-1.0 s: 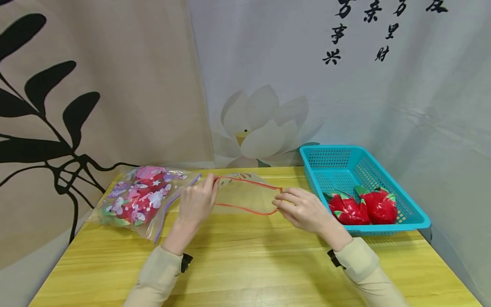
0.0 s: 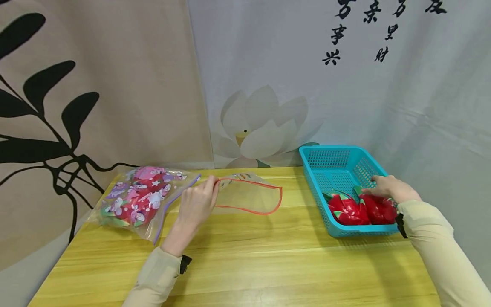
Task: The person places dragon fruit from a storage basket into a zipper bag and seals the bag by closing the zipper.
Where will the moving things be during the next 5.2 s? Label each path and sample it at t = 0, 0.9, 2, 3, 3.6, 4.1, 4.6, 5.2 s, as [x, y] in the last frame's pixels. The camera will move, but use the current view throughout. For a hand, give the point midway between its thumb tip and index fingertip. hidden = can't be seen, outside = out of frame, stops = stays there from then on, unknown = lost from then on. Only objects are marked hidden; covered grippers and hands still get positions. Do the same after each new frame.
clear zipper bag with red zip: [245, 193] [246, 191] [245, 191] [246, 190] [241, 187] [239, 182] [238, 182] [235, 190]
red toy dragon fruit: [379, 208] [380, 209] [370, 181] [332, 167] [298, 189] [280, 205] [272, 202] [270, 197]
right hand: [362, 186] [364, 198] [356, 175] [323, 174] [290, 198] [274, 215] [267, 210] [263, 202]

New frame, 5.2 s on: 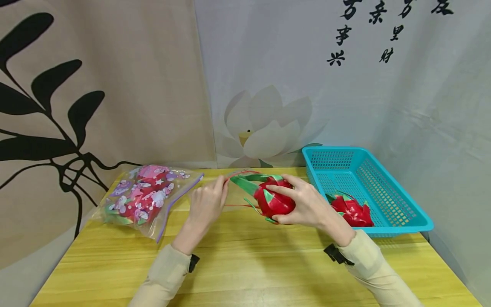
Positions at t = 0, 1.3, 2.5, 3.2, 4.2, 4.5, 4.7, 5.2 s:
clear zipper bag with red zip: [238, 189] [234, 186] [230, 190] [230, 190] [225, 187] [222, 187] [220, 187] [219, 192]
red toy dragon fruit: [273, 197] [266, 197] [250, 211] [248, 210] [244, 207] stops
left hand: [221, 184] [226, 189] [227, 186] [230, 188] [225, 194] [226, 193] [224, 192] [220, 208]
right hand: [266, 203] [258, 199] [242, 216] [238, 216] [236, 213] [236, 208] stops

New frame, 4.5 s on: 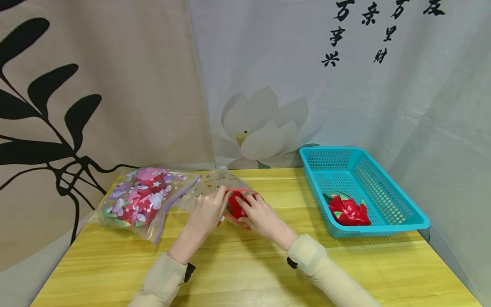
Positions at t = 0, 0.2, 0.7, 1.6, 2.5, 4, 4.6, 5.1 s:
red toy dragon fruit: [239, 206] [239, 205] [240, 205] [234, 203] [233, 197] [230, 189] [230, 185] [229, 182]
left hand: [223, 194] [221, 193] [217, 209] [212, 207] [214, 194] [213, 187] [214, 183] [214, 179]
right hand: [234, 209] [236, 212] [236, 209] [228, 208] [231, 206] [223, 195] [224, 195] [227, 198]

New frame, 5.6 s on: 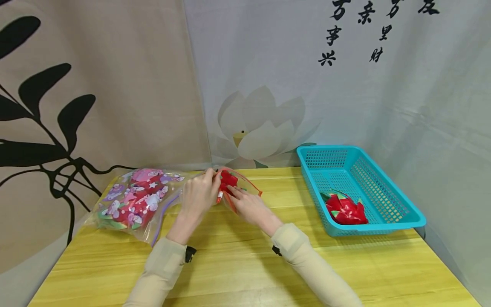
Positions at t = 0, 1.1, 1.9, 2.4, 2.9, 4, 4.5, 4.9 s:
red toy dragon fruit: [345, 210] [345, 210] [344, 208] [344, 207] [346, 204] [324, 178] [292, 192] [278, 206]
right hand: [226, 200] [321, 193] [327, 204] [328, 203] [331, 198] [316, 181] [286, 196] [271, 210]

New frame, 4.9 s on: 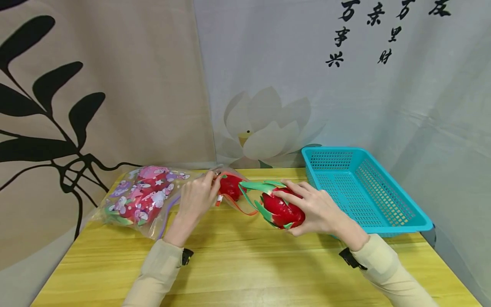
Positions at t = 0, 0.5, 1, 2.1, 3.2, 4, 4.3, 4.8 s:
clear zipper bag with red zip: [229, 189] [225, 186] [223, 182] [218, 180] [217, 180] [215, 180] [215, 180] [212, 183]
red toy dragon fruit: [282, 207] [267, 209] [253, 207] [237, 198] [234, 194] [228, 199] stops
left hand: [212, 180] [213, 181] [213, 182] [212, 182] [212, 183] [208, 183] [207, 184] [206, 189]
right hand: [275, 211] [259, 213] [246, 210] [232, 201] [226, 197] [216, 204] [218, 204] [220, 199]

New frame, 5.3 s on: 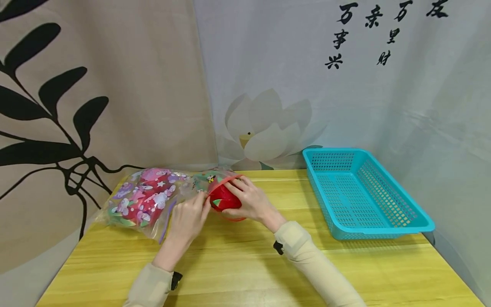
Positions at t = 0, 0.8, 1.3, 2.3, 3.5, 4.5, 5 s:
clear zipper bag with red zip: [211, 188] [211, 188] [211, 188] [212, 190] [217, 192] [217, 198] [224, 192]
red toy dragon fruit: hidden hidden hidden [202, 190] [202, 190] [202, 190] [212, 192]
red toy dragon fruit: [226, 197] [224, 195] [220, 193] [220, 192] [226, 191] [226, 191] [234, 185]
left hand: [203, 199] [202, 196] [202, 194] [200, 193] [197, 192] [201, 218] [195, 202]
right hand: [220, 198] [215, 198] [214, 195] [225, 198] [247, 198] [253, 185] [262, 170]

